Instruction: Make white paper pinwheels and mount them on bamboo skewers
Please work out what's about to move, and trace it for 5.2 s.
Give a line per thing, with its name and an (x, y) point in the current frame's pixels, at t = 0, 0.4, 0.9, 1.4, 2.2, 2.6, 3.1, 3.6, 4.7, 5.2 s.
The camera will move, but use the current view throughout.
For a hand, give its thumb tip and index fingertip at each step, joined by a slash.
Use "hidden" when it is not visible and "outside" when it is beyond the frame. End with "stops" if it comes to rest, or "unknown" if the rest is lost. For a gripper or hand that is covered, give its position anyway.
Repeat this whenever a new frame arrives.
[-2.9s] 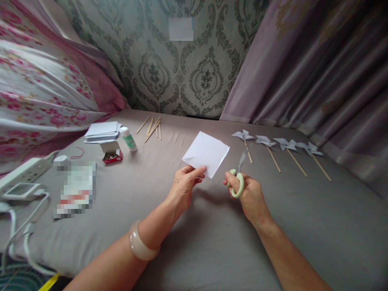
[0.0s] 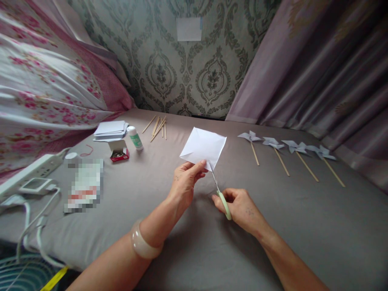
white paper square: (204, 148) (208, 150) (207, 152) (210, 153) (199, 151) (192, 153) (186, 152) (183, 151) hidden hidden
green-handled scissors: (219, 192) (221, 191) (221, 190) (221, 190) (223, 201) (250, 188) (241, 189) (254, 190) (258, 194) (258, 194)
left hand: (209, 162)/(204, 166) (214, 165)/(210, 169) (213, 165)/(209, 170) (215, 166)/(210, 167) (200, 156)/(195, 155) (190, 155)/(186, 154) (184, 155)/(181, 152) (184, 154)/(180, 150) unknown
right hand: (211, 197)/(220, 208) (211, 194)/(221, 205) (212, 195)/(221, 205) (213, 194)/(221, 205) (216, 214)/(226, 219) (244, 195)/(256, 205) (248, 198)/(255, 203) (257, 194)/(261, 195) (140, 150)/(142, 142) (133, 148)/(134, 141)

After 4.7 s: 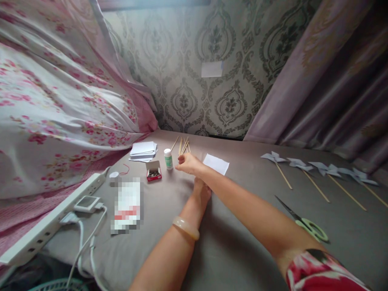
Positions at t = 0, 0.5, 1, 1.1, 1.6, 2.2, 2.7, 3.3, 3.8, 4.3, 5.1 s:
white paper square: hidden hidden hidden (215, 172) (226, 173) (229, 173) (226, 174) (226, 173) (221, 173) stops
green and white glue stick: (169, 159) (168, 158) (198, 147) (221, 153) (270, 169) (253, 172) (244, 174) (238, 175) (236, 173) stops
right hand: (176, 170)/(175, 162) (166, 167)/(167, 160) (188, 152)/(190, 154) (216, 151)/(214, 156) (266, 170)/(260, 165) (252, 174)/(248, 168) (243, 176)/(240, 172) (243, 179)/(232, 175) (235, 175)/(232, 168) (232, 172)/(237, 164) (233, 176)/(233, 167)

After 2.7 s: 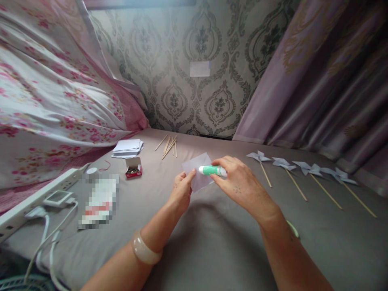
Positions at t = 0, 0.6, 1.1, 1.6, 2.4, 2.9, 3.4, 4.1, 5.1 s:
white paper square: (199, 171) (199, 170) (195, 170) (196, 170) (196, 172) (196, 171) (196, 170) (197, 168) (187, 167)
green and white glue stick: (213, 171) (208, 171) (206, 169) (206, 166) (206, 168) (205, 170) (206, 166) (247, 130) (205, 168)
left hand: (200, 168)/(199, 171) (200, 168)/(197, 172) (197, 168)/(196, 169) (195, 166)/(194, 169) (196, 168)/(196, 172) (196, 168)/(196, 171) (195, 167)/(195, 170) (190, 168)/(192, 165) (183, 165)/(185, 166)
right hand: (214, 173)/(211, 169) (212, 176)/(203, 172) (206, 172)/(204, 165) (204, 168)/(209, 161) (203, 173)/(205, 163) (207, 173)/(201, 166) (205, 170)/(205, 161) (257, 136)/(250, 138) (209, 171)/(208, 165)

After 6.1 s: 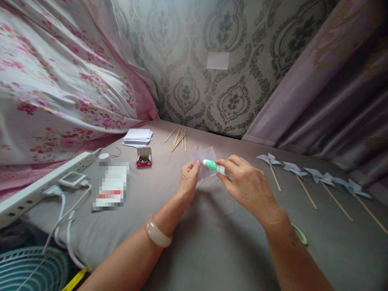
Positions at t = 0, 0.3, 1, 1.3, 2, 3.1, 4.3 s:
white paper square: (204, 163) (203, 163) (204, 163) (200, 162) (195, 170) (205, 163) (233, 177)
green and white glue stick: (214, 167) (218, 165) (218, 163) (239, 148) (176, 122) (156, 146) (166, 147)
left hand: (204, 159)/(204, 167) (204, 158)/(203, 167) (203, 159)/(202, 167) (195, 160)/(197, 160) (199, 163)/(199, 162) (195, 161)/(198, 160) (225, 177)/(227, 172)
right hand: (219, 172)/(215, 164) (218, 169)/(220, 161) (228, 167)/(218, 161) (245, 150)/(241, 152) (177, 129)/(168, 131) (160, 152)/(162, 150) (254, 182)/(253, 184)

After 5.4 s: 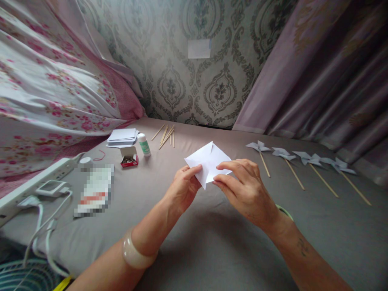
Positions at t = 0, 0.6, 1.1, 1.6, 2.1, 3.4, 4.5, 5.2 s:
white paper square: (209, 164) (209, 163) (211, 164) (212, 165) (212, 167) (217, 179) (215, 175) (205, 170)
left hand: (205, 166)/(207, 161) (207, 166)/(206, 157) (212, 169)/(211, 164) (212, 170)/(213, 165) (216, 172)/(212, 164) (222, 182)/(215, 173) (217, 177)/(210, 172) (205, 170)/(200, 165)
right hand: (217, 182)/(215, 181) (215, 178)/(214, 179) (219, 175)/(220, 176) (219, 177)/(219, 180) (219, 178)/(219, 182) (217, 179)/(222, 160) (213, 173)/(219, 169) (225, 183)/(213, 183)

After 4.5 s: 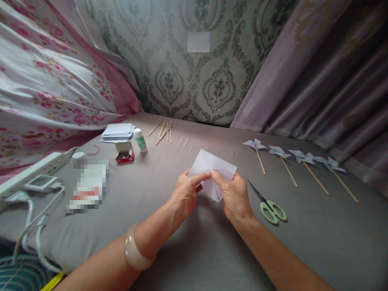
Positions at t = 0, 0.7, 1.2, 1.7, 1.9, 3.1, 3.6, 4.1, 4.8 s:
white paper square: (212, 172) (202, 166) (203, 167) (204, 167) (206, 168) (211, 169) (212, 170) (210, 173) (207, 171)
left hand: (214, 174)/(207, 168) (202, 167)/(197, 162) (202, 167)/(198, 161) (205, 168)/(199, 162) (208, 170)/(201, 163) (216, 174)/(208, 165) (216, 173)/(207, 165) (211, 174)/(204, 165) (208, 172)/(200, 164)
right hand: (210, 170)/(216, 166) (221, 180)/(210, 180) (216, 181)/(213, 182) (214, 180)/(213, 178) (214, 177)/(215, 176) (218, 173)/(220, 177) (218, 173)/(220, 177) (229, 165)/(227, 158) (231, 165)/(229, 169)

